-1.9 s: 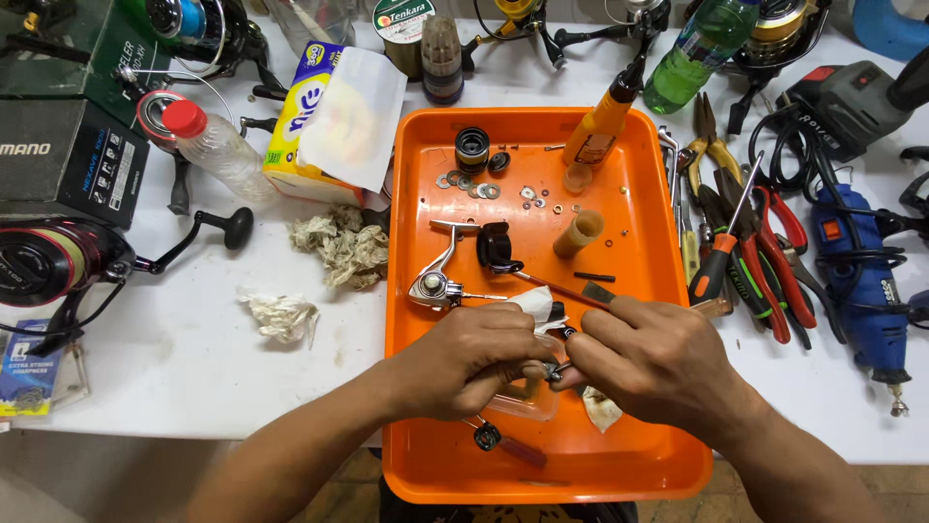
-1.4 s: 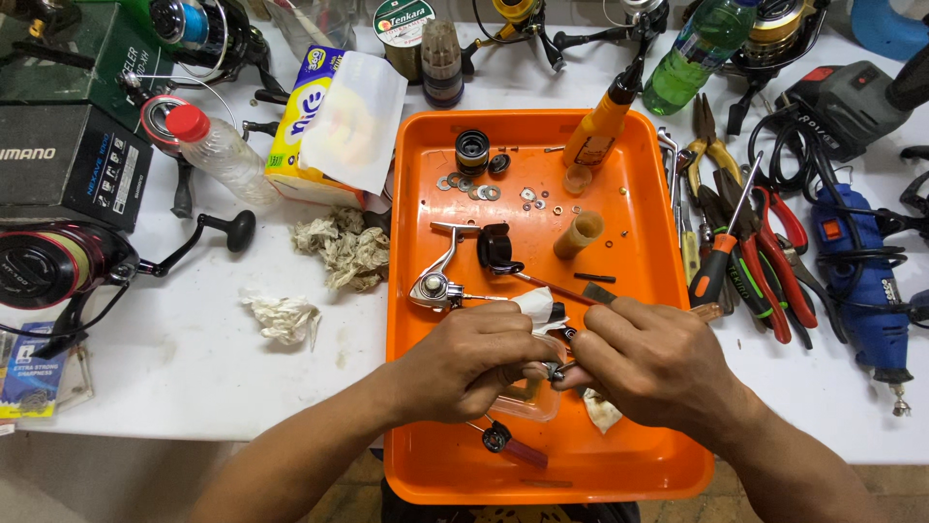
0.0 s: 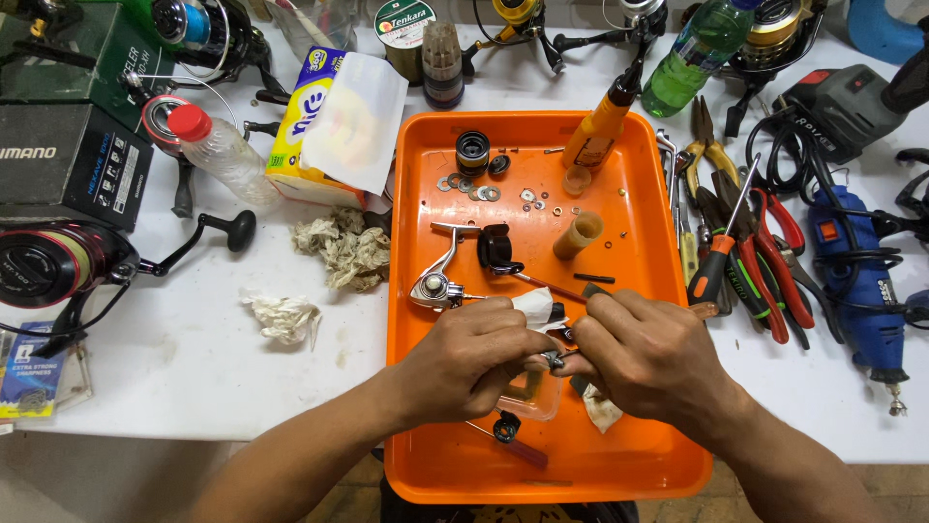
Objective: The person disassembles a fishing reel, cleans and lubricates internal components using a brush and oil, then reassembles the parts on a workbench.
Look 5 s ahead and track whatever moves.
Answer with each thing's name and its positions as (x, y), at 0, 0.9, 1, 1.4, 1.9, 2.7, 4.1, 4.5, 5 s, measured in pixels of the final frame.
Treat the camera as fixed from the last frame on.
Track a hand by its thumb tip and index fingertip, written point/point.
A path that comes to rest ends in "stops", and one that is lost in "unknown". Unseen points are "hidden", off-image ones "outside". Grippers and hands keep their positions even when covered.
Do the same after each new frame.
reel bail arm (curved wire with black ends): (508, 395) (542, 319) (549, 310) (521, 285) (531, 305) (532, 322) (486, 260) (477, 269) (472, 294)
small screwdriver with amber handle: (646, 328) (637, 325) (638, 323) (648, 321) (652, 322) (651, 330) (699, 265) (654, 316) (613, 330)
left hand: (548, 359)/(550, 360) (531, 349)/(559, 331) (536, 355)/(556, 335) (533, 362)/(547, 339) (542, 378)/(549, 363) (548, 382)/(530, 379) (477, 315)/(493, 291) (437, 285)/(466, 264) (433, 279)/(461, 256)
right hand: (558, 366)/(596, 346) (607, 317)/(571, 293) (599, 316)/(563, 277) (565, 372)/(599, 317) (560, 383)/(624, 349) (561, 390)/(630, 354) (699, 212)/(653, 231) (637, 282)/(627, 236) (627, 287)/(638, 254)

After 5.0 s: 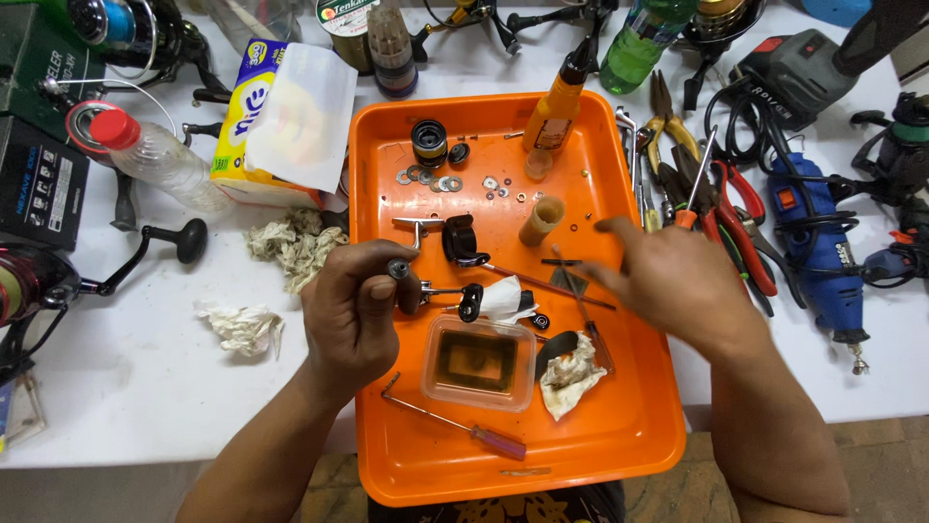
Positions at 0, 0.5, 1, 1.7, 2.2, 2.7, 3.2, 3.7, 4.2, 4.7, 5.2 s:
reel bail arm (curved wire with black ends): (428, 289) (441, 267) (480, 279) (469, 258) (478, 268) (507, 285) (502, 311) (489, 355) (473, 326) (475, 332) (487, 330)
yellow and black utility knife: (650, 215) (650, 215) (650, 215) hidden hidden (684, 205) (622, 287) (568, 312) (553, 292) (545, 284) (557, 324)
left hand: (384, 277)/(415, 250) (404, 247)/(420, 231) (439, 288)/(463, 266) (456, 306)/(470, 280) (464, 331)/(479, 315) (483, 345)/(502, 330) (481, 353)/(502, 334) (476, 350)/(497, 331) (446, 310)/(470, 287) (452, 310)/(476, 290) (467, 346)/(487, 323)
right hand: (594, 268)/(605, 233) (680, 176)/(706, 183) (735, 169)/(744, 179) (659, 218)/(671, 208) (654, 208)/(687, 206) (712, 163)/(720, 164) (600, 309)/(609, 268) (499, 359)/(570, 303) (556, 271)/(514, 222) (579, 276)/(512, 248) (492, 351)/(522, 297)

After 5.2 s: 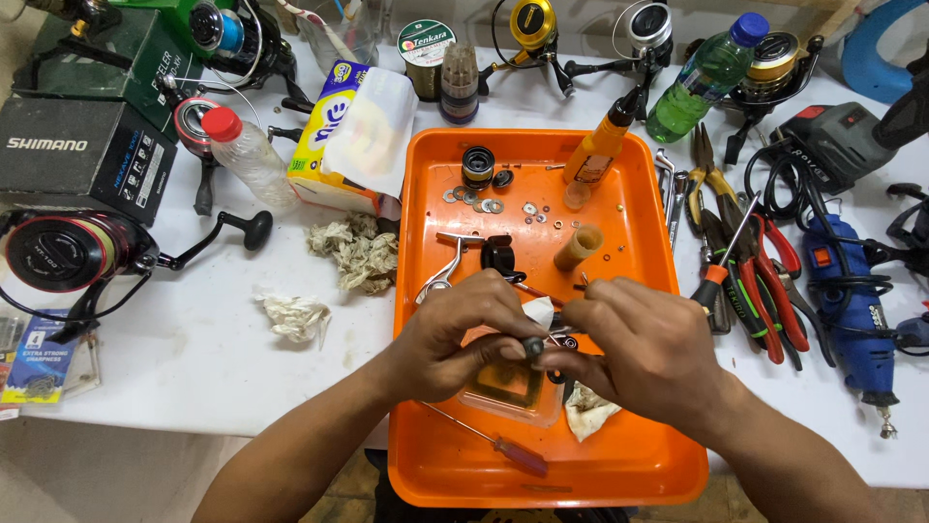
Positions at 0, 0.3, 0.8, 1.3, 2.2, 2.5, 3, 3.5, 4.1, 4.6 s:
reel bail arm (curved wire with black ends): (540, 340) (538, 341) (533, 370) (528, 385) (536, 382) (528, 391) (518, 391) (534, 320) stops
yellow and black utility knife: (631, 327) (638, 339) (646, 340) (648, 342) (630, 346) (638, 342) (624, 345) (642, 339) stops
left hand: (521, 352)/(540, 334) (526, 364)/(541, 350) (524, 366)/(548, 350) (527, 369)/(544, 358) (527, 371)/(538, 361) (526, 371)/(544, 366) (526, 371)/(536, 365) (527, 370)/(540, 361) (509, 355)/(539, 361) (517, 362)/(543, 358)
right hand: (537, 363)/(569, 315) (534, 383)/(589, 346) (534, 385)/(592, 343) (531, 390)/(584, 346) (540, 390)/(582, 361) (538, 397)/(587, 359) (544, 387)/(584, 368) (538, 387)/(594, 357) (543, 380)/(592, 359) (548, 383)/(587, 354)

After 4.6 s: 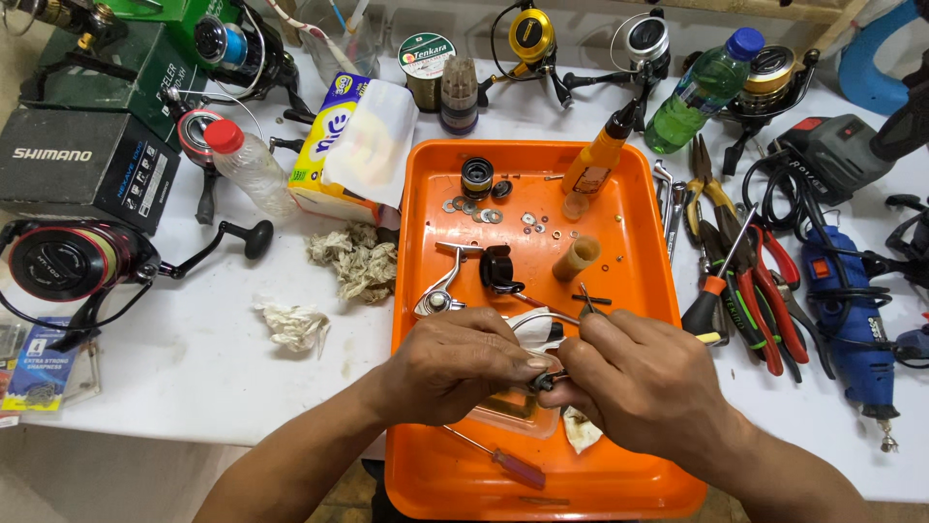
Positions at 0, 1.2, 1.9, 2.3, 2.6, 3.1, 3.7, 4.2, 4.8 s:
reel bail arm (curved wire with black ends): (528, 325) (536, 354) (534, 338) (532, 301) (524, 291) (520, 290) (519, 290) (509, 286) (504, 287)
yellow and black utility knife: (639, 356) (635, 346) (621, 349) (637, 349) (635, 349) (633, 352) (622, 354) (633, 353) (619, 354)
left hand: (514, 373)/(540, 369) (531, 404)/(550, 378) (532, 402)/(542, 388) (526, 389)/(547, 375) (525, 382)/(548, 369) (524, 379)/(546, 373) (517, 381)/(542, 370) (515, 380)/(543, 365) (508, 374)/(542, 369)
right hand: (544, 394)/(584, 365) (541, 407)/(589, 366) (542, 407)/(582, 381) (540, 413)/(588, 364) (540, 407)/(576, 363) (539, 400)/(582, 367) stops

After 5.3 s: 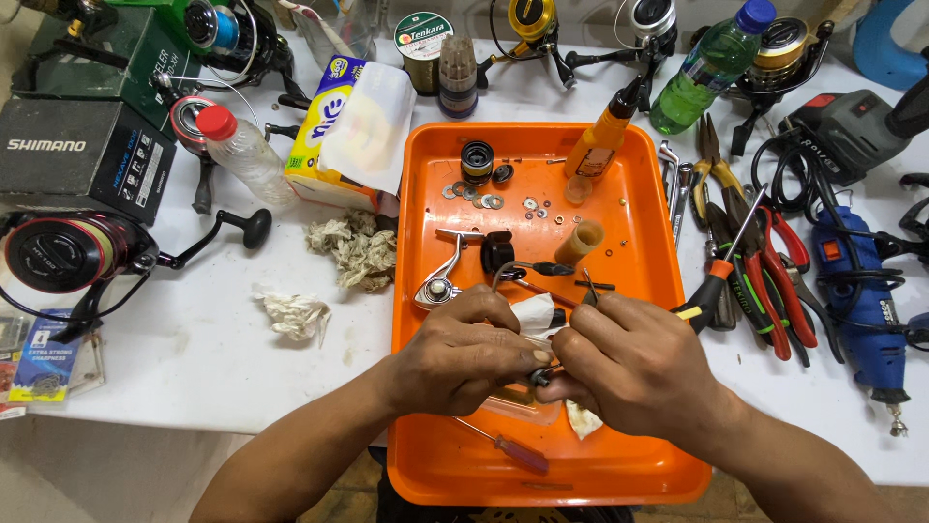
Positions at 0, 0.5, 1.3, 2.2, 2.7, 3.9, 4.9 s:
right hand: (540, 391)/(582, 358) (538, 383)/(575, 365) (537, 392)/(580, 361) (540, 400)/(584, 366) (576, 383)/(563, 347) (561, 356)/(578, 360) (561, 371)/(573, 368)

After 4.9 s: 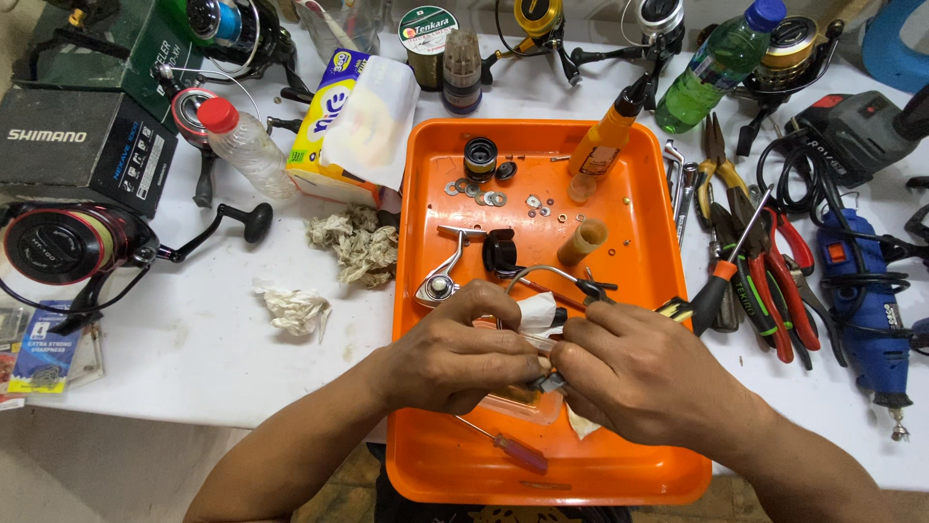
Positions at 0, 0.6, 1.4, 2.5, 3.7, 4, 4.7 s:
reel bail arm (curved wire with black ends): (517, 279) (523, 271) (508, 379) (491, 393) (496, 391) (509, 386) (511, 388)
yellow and black utility knife: (621, 341) (615, 361) (622, 338) (621, 343) (629, 341) (640, 334) (634, 340)
left hand: (505, 374)/(544, 366) (517, 348)/(537, 334) (516, 324)/(532, 322) (520, 327)/(541, 326) (525, 336)/(542, 329) stops
right hand: (561, 370)/(574, 367) (558, 364)/(550, 336) (589, 343)/(571, 320) (562, 340)/(556, 315) (565, 344)/(557, 324) (566, 332)/(562, 315) (575, 340)/(560, 327)

